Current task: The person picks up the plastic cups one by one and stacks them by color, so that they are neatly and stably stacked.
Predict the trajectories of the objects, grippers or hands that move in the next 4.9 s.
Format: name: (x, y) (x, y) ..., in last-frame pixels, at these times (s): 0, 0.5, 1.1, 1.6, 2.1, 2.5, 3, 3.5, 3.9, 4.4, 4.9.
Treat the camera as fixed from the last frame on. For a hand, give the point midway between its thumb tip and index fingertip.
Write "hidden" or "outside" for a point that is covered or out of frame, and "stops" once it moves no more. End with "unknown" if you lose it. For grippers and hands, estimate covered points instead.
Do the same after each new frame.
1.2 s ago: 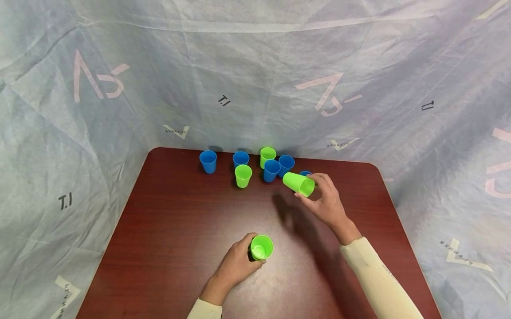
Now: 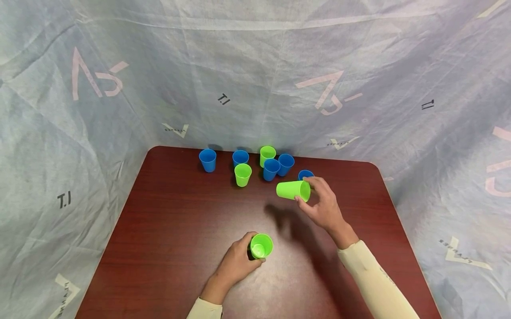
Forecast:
green plastic cup: (293, 191) (291, 192) (289, 196) (285, 199) (283, 203) (282, 208) (281, 215) (281, 219) (278, 224) (274, 230) (273, 236)
right hand: (301, 190) (299, 191) (296, 195) (293, 198) (290, 201) (288, 204) (286, 210) (283, 213) (281, 218) (274, 225) (269, 233)

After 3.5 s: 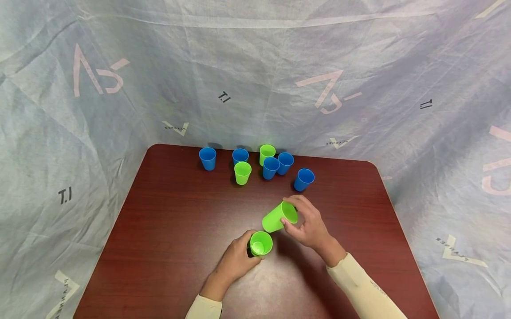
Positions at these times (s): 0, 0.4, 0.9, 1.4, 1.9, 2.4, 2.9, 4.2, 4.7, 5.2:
green plastic cup: (280, 216) (278, 221) (274, 227) (272, 233) (268, 237) (265, 240) (263, 243) stops
right hand: (283, 210) (280, 215) (273, 222) (269, 230) (262, 237) (259, 242) (257, 248) (253, 244) (254, 241) (254, 235)

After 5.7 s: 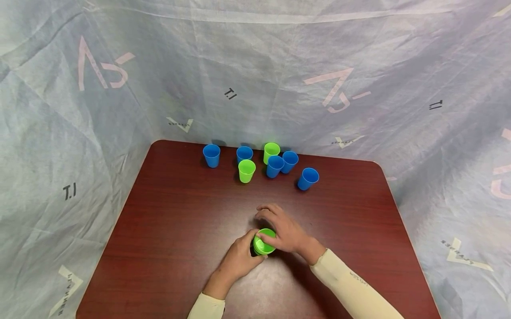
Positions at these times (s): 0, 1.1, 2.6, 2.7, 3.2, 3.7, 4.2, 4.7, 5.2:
right hand: (257, 227) (254, 217) (250, 199) (250, 197) (249, 187) (248, 174) (247, 170) stops

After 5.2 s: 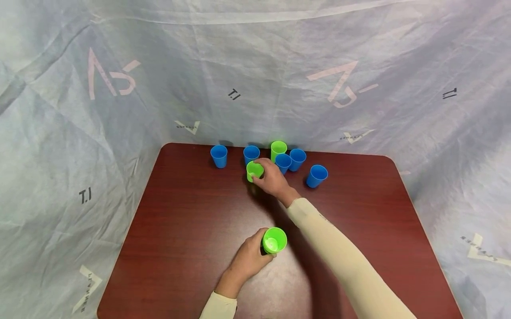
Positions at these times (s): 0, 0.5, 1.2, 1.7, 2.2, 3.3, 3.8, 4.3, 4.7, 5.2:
green plastic cup: (255, 171) (257, 172) (261, 173) (261, 176) (266, 178) (284, 207) (278, 222) (276, 229) (273, 235) (274, 236)
right hand: (253, 170) (258, 170) (266, 174) (267, 180) (275, 185) (282, 202) (274, 219) (271, 228) (268, 239) (268, 242)

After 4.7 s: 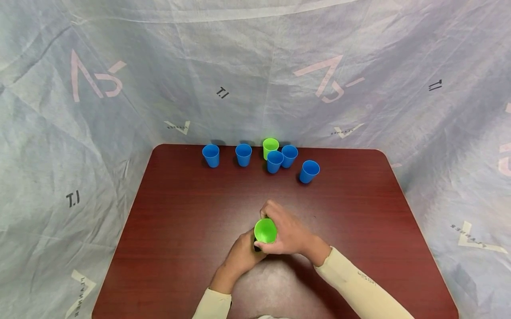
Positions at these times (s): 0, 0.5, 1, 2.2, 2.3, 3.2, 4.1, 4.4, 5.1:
right hand: (261, 235) (261, 238) (260, 239) (261, 198) (261, 195) (263, 178) (265, 167) (267, 163) (272, 155)

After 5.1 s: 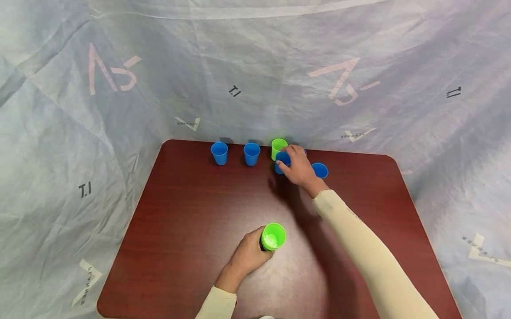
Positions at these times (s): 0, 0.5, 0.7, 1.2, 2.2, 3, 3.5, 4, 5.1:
green plastic cup: (279, 147) (279, 147) (279, 147) (278, 148) (277, 146) (279, 143) (278, 142) (282, 145) (284, 164)
right hand: (281, 156) (280, 149) (279, 146) (278, 143) (275, 142) (278, 138) (277, 140) (280, 145) (283, 170)

